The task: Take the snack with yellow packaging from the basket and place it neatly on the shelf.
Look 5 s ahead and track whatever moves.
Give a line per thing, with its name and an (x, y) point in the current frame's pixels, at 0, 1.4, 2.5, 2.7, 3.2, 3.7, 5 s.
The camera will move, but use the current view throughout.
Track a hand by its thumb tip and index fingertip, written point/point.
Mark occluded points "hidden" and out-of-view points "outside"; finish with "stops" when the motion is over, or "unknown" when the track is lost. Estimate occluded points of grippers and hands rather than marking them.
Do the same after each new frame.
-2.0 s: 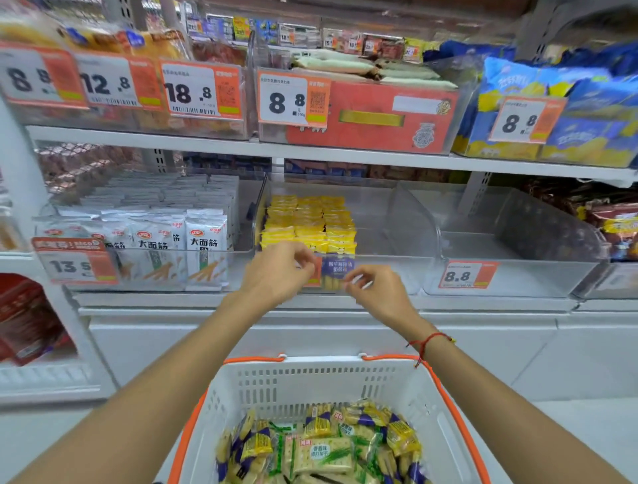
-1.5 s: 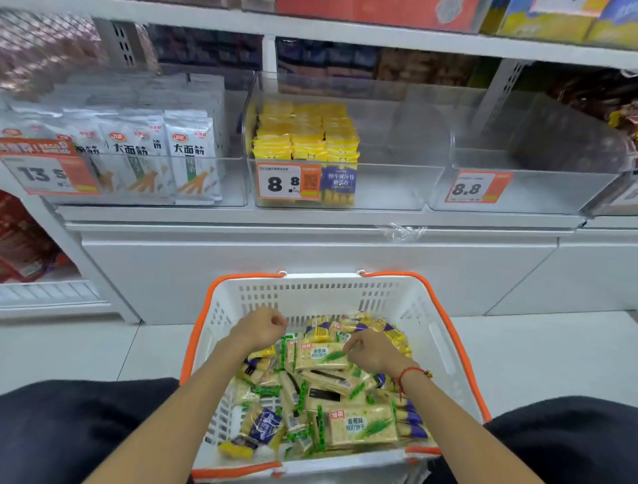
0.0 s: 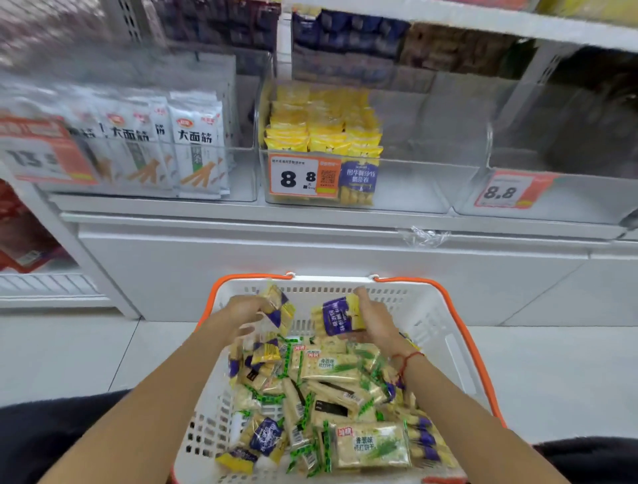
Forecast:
yellow and blue snack packet: (278, 308) (325, 222) hidden hidden hidden hidden hidden
yellow and blue snack packet: (339, 314) (378, 217) (323, 288) (318, 306) (310, 307) (319, 232) hidden
yellow and blue snack packet: hidden hidden (366, 330) (366, 330) (361, 325) (386, 266) (359, 186)
left hand: (273, 307)/(273, 306) (324, 251)/(333, 217) (322, 283)/(328, 294) (319, 300)/(325, 309) (308, 300)/(312, 306) (316, 221)/(321, 232) (348, 172)/(373, 174)
right hand: (350, 286)/(346, 316) (378, 215)/(388, 211) (378, 317)/(377, 321) (378, 335)/(374, 320) (365, 321)/(362, 322) (389, 264)/(378, 255) (357, 163)/(351, 178)

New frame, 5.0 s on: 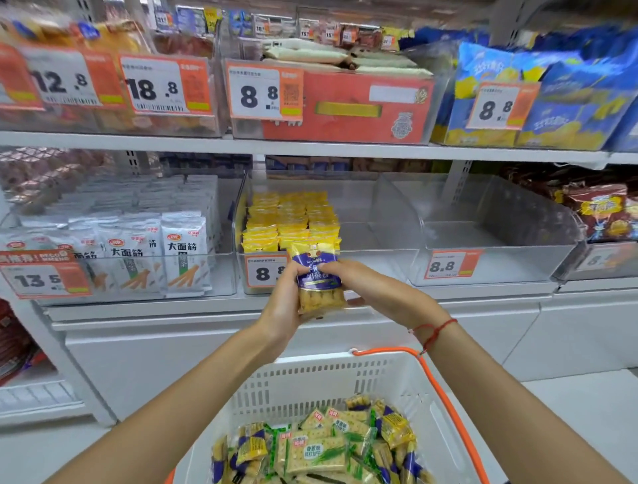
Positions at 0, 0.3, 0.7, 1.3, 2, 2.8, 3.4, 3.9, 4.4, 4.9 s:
yellow and blue snack packet: (318, 279) (328, 246) (360, 199) (344, 215) stops
left hand: (308, 269)/(329, 268) (323, 240)/(326, 235) (357, 203)/(348, 187) (334, 207)/(326, 194) (337, 201)/(338, 191) (335, 193)/(335, 188) (328, 288)/(336, 279) (278, 421)/(284, 416) (239, 457)/(231, 440) (225, 451)/(230, 428)
right hand: (315, 262)/(311, 273) (323, 240)/(323, 232) (358, 203)/(361, 189) (346, 215)/(348, 207) (338, 223)/(339, 219) (349, 228)/(342, 220) (366, 301)/(362, 306) (353, 438)/(345, 442) (283, 449)/(272, 432) (265, 454)/(251, 430)

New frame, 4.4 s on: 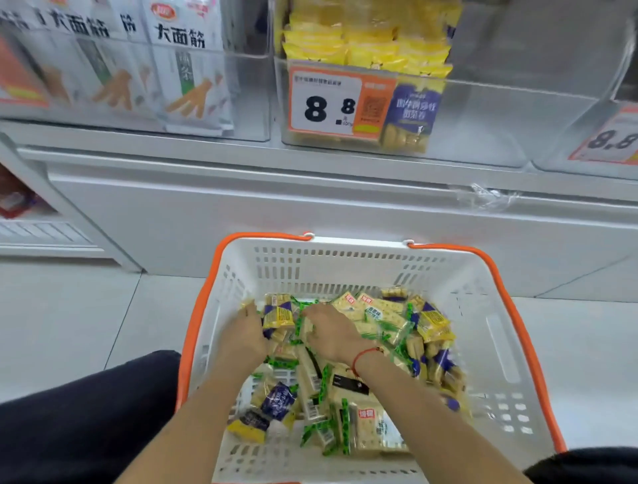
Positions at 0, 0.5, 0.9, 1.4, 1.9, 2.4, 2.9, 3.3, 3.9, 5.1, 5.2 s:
yellow and blue snack packet: (247, 307) (258, 319) (267, 330) (301, 294) (294, 303) (308, 295) (323, 291) hidden hidden hidden hidden
yellow and blue snack packet: (279, 314) (277, 318) (293, 313) (372, 314) (370, 321) (353, 306) (357, 310) (336, 311) (266, 319) (302, 320) (308, 322)
yellow and blue snack packet: hidden hidden hidden hidden hidden hidden hidden (266, 344) hidden (368, 307) (353, 327)
left hand: (265, 330)/(256, 311) (249, 320)/(254, 300) (276, 319)/(266, 314) (288, 286)/(296, 283) (313, 282)/(315, 284) (304, 287)/(308, 285) (321, 297)/(335, 302) (316, 292)/(348, 309) (260, 315)/(278, 318) (300, 315)/(308, 320) (307, 314)/(317, 318)
right hand: (312, 330)/(300, 312) (290, 328)/(276, 304) (314, 319)/(302, 310) (383, 300)/(374, 308) (369, 288)/(349, 300) (349, 300)/(341, 289) (353, 307)/(352, 299) (336, 298)/(339, 276) (309, 318)/(306, 301) (374, 316)/(374, 294) (362, 333)/(362, 309)

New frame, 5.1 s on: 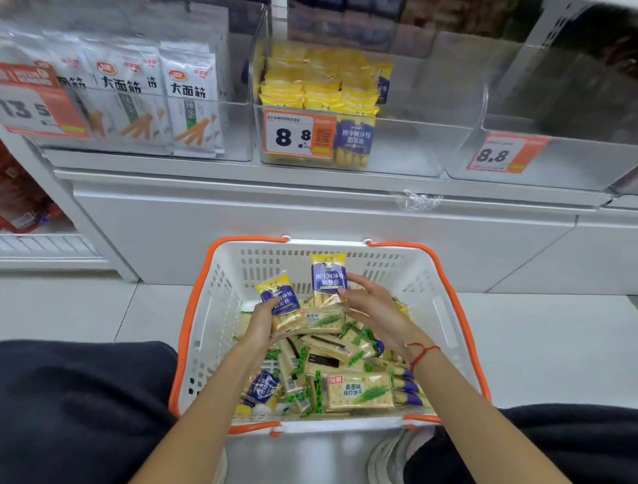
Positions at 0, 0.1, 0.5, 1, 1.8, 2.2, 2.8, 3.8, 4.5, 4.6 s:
yellow and blue snack packet: (329, 279) (318, 295) (308, 306) (312, 308) (330, 271) (335, 178) (322, 182) hidden hidden hidden
yellow and blue snack packet: (395, 311) (395, 311) (395, 311) (388, 310) (395, 304) (400, 227) (355, 195) (401, 115) (405, 95) (396, 100)
left hand: (280, 300)/(286, 304) (286, 297)/(294, 302) (312, 295)/(319, 303) (313, 302)/(319, 307) (325, 265)/(335, 271) (330, 167)/(337, 189) (338, 152)/(364, 181) (420, 86)/(394, 111) (405, 88)/(393, 49) (394, 94)/(383, 51)
right hand: (336, 289)/(337, 275) (327, 303)/(328, 287) (313, 313)/(316, 298) (391, 322)/(392, 301) (397, 286)/(388, 279) (410, 193)/(401, 206) (344, 142)/(356, 151) (400, 115)/(384, 113) (400, 87)/(397, 78) (392, 87)/(395, 76)

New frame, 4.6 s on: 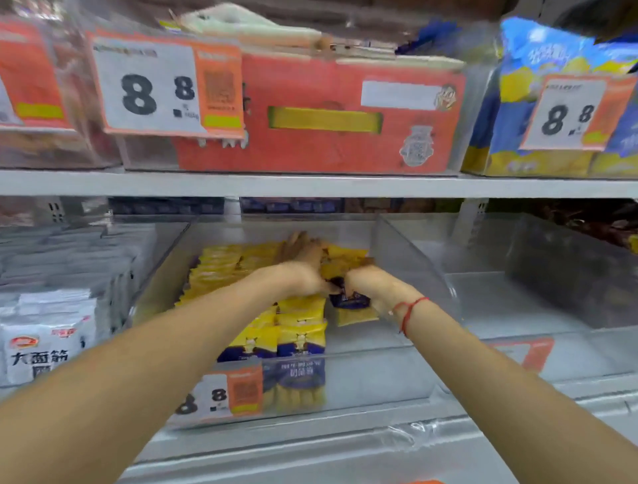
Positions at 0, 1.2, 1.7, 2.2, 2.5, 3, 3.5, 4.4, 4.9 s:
yellow and blue snack packet: (350, 289) (337, 291) stops
left hand: (344, 288)/(324, 243) (319, 257)/(335, 254) (330, 285)/(336, 253) (327, 282)/(330, 260) (328, 272)/(331, 278) (328, 319)/(339, 306) outside outside outside
right hand: (341, 279)/(344, 262) (338, 295)/(337, 298) (328, 310)/(329, 296) (336, 300)/(337, 300) (345, 294)/(340, 298) (386, 361)/(375, 350) outside outside outside

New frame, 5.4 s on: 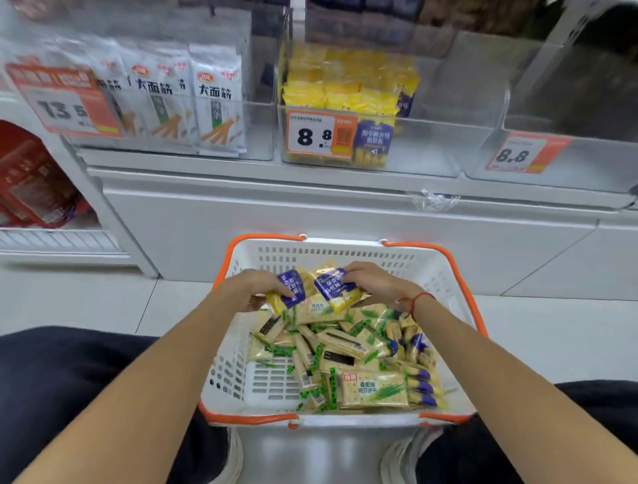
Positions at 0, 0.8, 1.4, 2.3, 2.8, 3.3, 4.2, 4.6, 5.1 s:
yellow and blue snack packet: (289, 289) (344, 124) (337, 179) hidden hidden hidden hidden hidden hidden
yellow and blue snack packet: (335, 286) (400, 171) (348, 198) (347, 286) (341, 275) (356, 249) (303, 283) (312, 259) hidden
yellow and blue snack packet: (419, 373) (419, 373) (419, 373) (414, 371) (415, 335) (380, 316) (337, 321) (368, 235) (352, 179)
left hand: (292, 298)/(284, 292) (330, 137)/(339, 152) (335, 189)/(353, 192) (350, 284)/(355, 287) (343, 272)/(348, 275) (353, 242)/(359, 248) (300, 277)/(305, 279) (310, 254)/(316, 255) (327, 164)/(360, 170)
right hand: (340, 279)/(337, 278) (403, 146)/(396, 144) (351, 183)/(366, 169) (431, 375)/(417, 348) (427, 328)/(424, 338) (404, 262)/(387, 263) (343, 328)/(353, 317) (374, 240)/(366, 231) (353, 171)/(360, 174)

